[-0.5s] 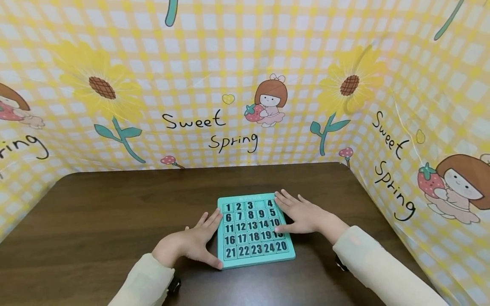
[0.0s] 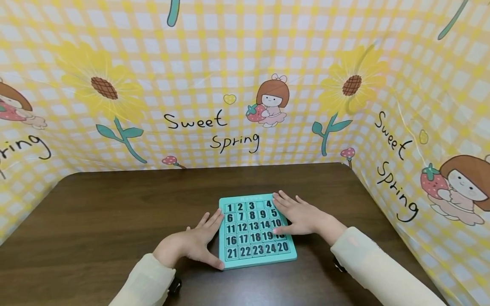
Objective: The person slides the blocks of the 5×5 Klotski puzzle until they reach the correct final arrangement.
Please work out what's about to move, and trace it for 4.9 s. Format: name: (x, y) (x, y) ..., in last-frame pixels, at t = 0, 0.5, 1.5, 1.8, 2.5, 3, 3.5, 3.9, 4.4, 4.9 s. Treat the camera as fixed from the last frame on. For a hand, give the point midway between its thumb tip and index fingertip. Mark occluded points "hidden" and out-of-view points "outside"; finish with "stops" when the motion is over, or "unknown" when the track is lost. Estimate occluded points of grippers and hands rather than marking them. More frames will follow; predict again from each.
teal number 5 tile: (274, 213) (274, 212) (273, 210) (272, 207) stops
teal number 10 tile: (276, 224) (276, 224) (276, 224) (276, 224) (276, 224) (276, 223) (275, 219) (274, 216) stops

